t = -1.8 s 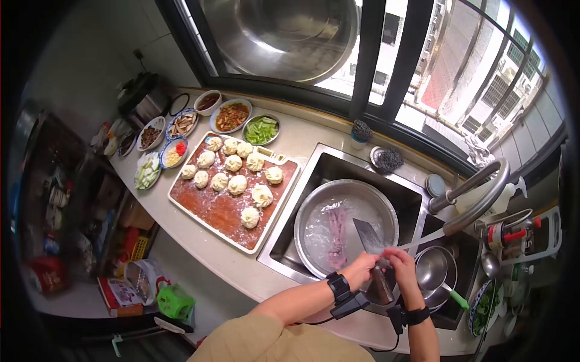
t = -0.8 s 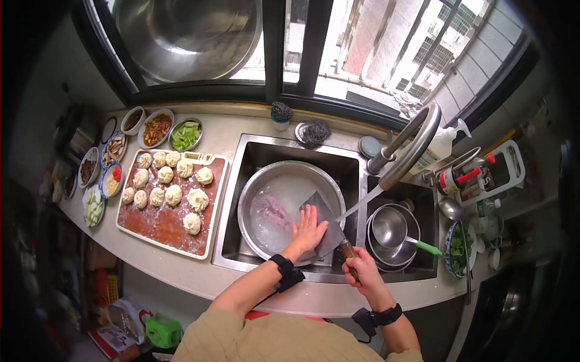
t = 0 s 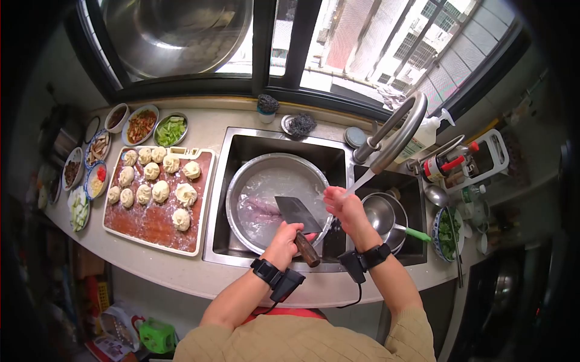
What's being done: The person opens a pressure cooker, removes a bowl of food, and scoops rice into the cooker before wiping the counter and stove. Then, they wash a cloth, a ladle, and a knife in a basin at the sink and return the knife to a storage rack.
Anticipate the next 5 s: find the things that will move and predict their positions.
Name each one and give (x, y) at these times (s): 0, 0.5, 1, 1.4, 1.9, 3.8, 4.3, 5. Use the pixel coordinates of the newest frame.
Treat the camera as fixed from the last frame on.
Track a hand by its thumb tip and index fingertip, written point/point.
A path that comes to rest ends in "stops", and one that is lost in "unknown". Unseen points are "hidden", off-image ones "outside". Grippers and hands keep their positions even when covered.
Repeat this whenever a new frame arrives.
cleaver with wooden handle: (298, 222) (311, 207) (313, 211) (286, 220) (297, 215) hidden hidden hidden
left hand: (302, 226)/(297, 219) (318, 213)/(313, 209) (318, 221)/(314, 216) (302, 234)/(293, 225) (316, 232)/(302, 214) (93, 348)/(94, 347) (69, 325)/(69, 324) (65, 315)/(67, 315)
right hand: (335, 192)/(328, 191) (344, 209)/(339, 209) (381, 130)/(375, 128) (377, 127)/(371, 128) (328, 262)/(327, 245) unknown

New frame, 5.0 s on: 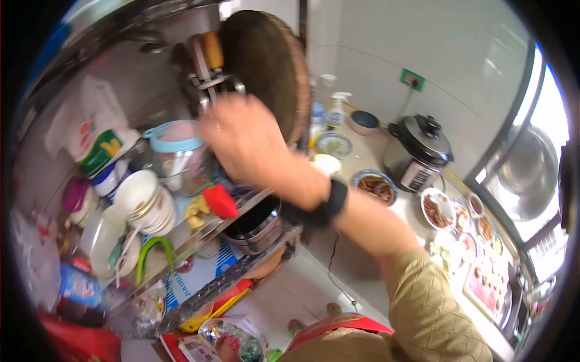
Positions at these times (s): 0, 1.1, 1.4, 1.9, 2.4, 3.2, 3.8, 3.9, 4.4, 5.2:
purple dishcloth: (499, 311) (499, 311) (499, 311) (499, 311) (499, 311) (500, 308) (499, 317) (497, 320) (504, 314) (515, 305)
left hand: (226, 336)/(226, 335) (411, 258)/(410, 255) (421, 268)/(419, 266) (495, 324)/(494, 323) (505, 313)/(504, 313) (516, 305)/(515, 307) (515, 311)/(510, 315) (512, 319)/(510, 318) (505, 323)/(503, 319) (517, 312)/(515, 305)
right hand: (220, 142)/(211, 132) (411, 347)/(412, 346) (441, 336)/(441, 334) (480, 359)/(481, 356) (499, 360)/(500, 358) (517, 307)/(512, 307) (515, 314)/(517, 308) (513, 314)/(515, 309) (509, 311)/(507, 313) (523, 306)/(524, 304)

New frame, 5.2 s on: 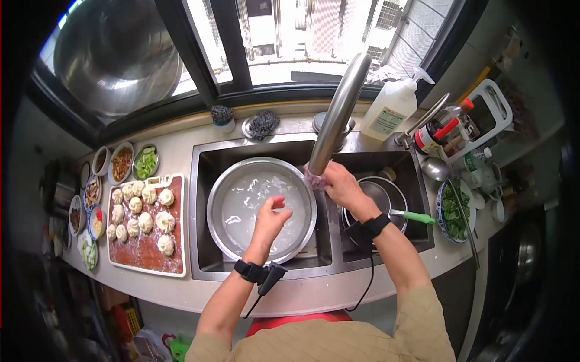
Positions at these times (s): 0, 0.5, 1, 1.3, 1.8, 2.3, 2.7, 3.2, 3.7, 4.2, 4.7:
purple dishcloth: (315, 180) (330, 256) (288, 282) (190, 289) (117, 262) (108, 271) (90, 256) (82, 255) (93, 269) (132, 279) (197, 291)
left hand: (292, 213)/(282, 197) (262, 265)/(263, 258) (279, 301)/(279, 285) (184, 306)/(181, 295) (108, 273)/(105, 266) (99, 281)/(97, 277) (82, 263)/(81, 256) (72, 255)/(73, 251) (87, 276)/(83, 269) (119, 289)/(119, 283) (182, 302)/(185, 298)
right hand: (325, 181)/(323, 175) (333, 289)/(327, 278) (317, 286)/(311, 286) (307, 295)/(303, 295) (220, 314)/(216, 309) (165, 307)/(161, 305) (144, 300)/(142, 295) (115, 294)/(112, 291) (120, 293)/(119, 286) (129, 291)/(129, 284) (203, 318)/(203, 312)

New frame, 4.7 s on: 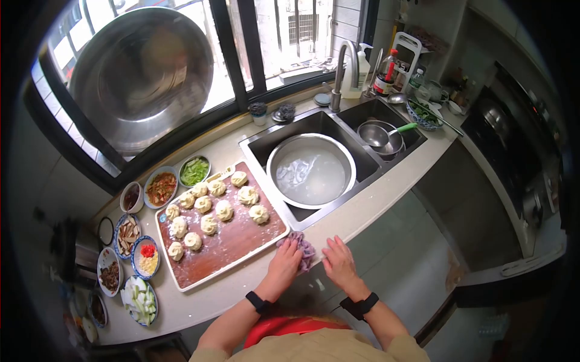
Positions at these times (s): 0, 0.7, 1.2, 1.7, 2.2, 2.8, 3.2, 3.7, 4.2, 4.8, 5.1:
purple dishcloth: (300, 251) (384, 177) (334, 150) (314, 165) (311, 172) (315, 168) (317, 169) (318, 163) (320, 160) (329, 146) (317, 152)
white rice paddle: hidden hidden hidden hidden hidden hidden (328, 176) (314, 172) (326, 147) (327, 151) (329, 157)
left hand: (297, 262)/(298, 253) (384, 181)/(386, 177) (335, 157)/(328, 155) (314, 164)/(311, 166) (296, 179)/(288, 181) (304, 183)/(294, 185) (323, 168)/(318, 169) (316, 171)/(311, 170) (316, 166)/(304, 166) (327, 145)/(326, 146) (316, 146)/(317, 149)
right hand: (325, 261)/(324, 251) (401, 202)/(399, 198) (390, 146)/(386, 143) (320, 157)/(317, 159) (323, 166)/(325, 163) (323, 162)/(322, 162) (326, 167)/(325, 169) (329, 163)/(314, 151) (344, 146)/(342, 146) (340, 157)/(338, 159) (343, 162)/(340, 164)

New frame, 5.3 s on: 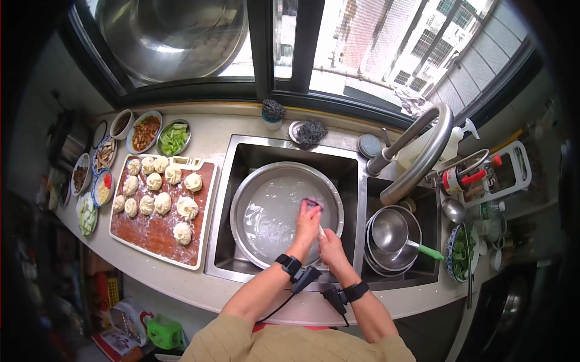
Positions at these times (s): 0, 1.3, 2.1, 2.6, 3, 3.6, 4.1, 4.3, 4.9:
purple dishcloth: (311, 205) (272, 222) (272, 222) (300, 221) (308, 216) (298, 222) (291, 226) (296, 219) (305, 207)
white rice paddle: (320, 229) (305, 222) (306, 226) (322, 217) (315, 229) (309, 224) (322, 217) (313, 222) (311, 224)
left hand: (317, 212)/(318, 206) (294, 213)/(297, 208) (298, 211)/(295, 204) (304, 209)/(307, 213) (310, 219)/(311, 215) (299, 214)/(301, 211) (277, 214)/(271, 214) (298, 212)/(298, 214) (303, 211)/(303, 207)
right hand: (320, 234)/(317, 232) (317, 249)/(319, 231) (318, 248)/(320, 234) (327, 240)/(329, 231) (324, 245)/(323, 237) (322, 240)/(320, 232) (320, 234)/(324, 225) (315, 238)/(320, 232) (320, 239)/(323, 232)

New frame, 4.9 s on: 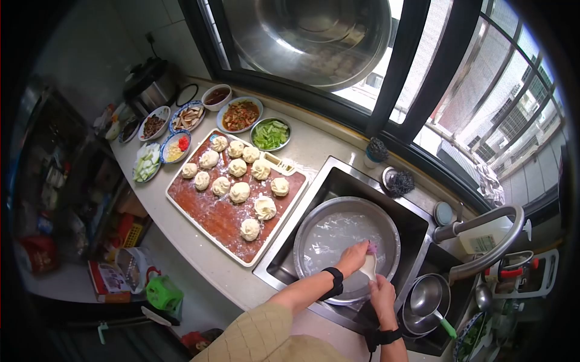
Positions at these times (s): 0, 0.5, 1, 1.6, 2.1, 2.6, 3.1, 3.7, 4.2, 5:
purple dishcloth: (371, 249) (363, 257) (374, 256) (354, 256) (348, 244) (343, 233) stops
white rice paddle: (370, 267) (374, 253) (369, 268) (376, 251) (365, 256) (365, 268) (368, 262) (378, 272) (373, 295) (381, 288)
left hand: (366, 251)/(367, 247) (364, 249)/(361, 245) (368, 256)/(371, 254) (351, 240)/(350, 241) (361, 247)/(358, 237) (364, 254)/(360, 256) (380, 248)/(377, 246) (381, 257)/(389, 260) (384, 271)/(390, 272) (395, 270)/(391, 270)
right hand: (372, 283)/(376, 277) (372, 272)/(370, 267) (379, 282)/(380, 274) (372, 265)/(374, 262) (373, 275)/(369, 271) (371, 282)/(368, 284) (383, 285)/(383, 282) (464, 221)/(462, 223) (389, 278)/(384, 273) (377, 293)/(374, 281)

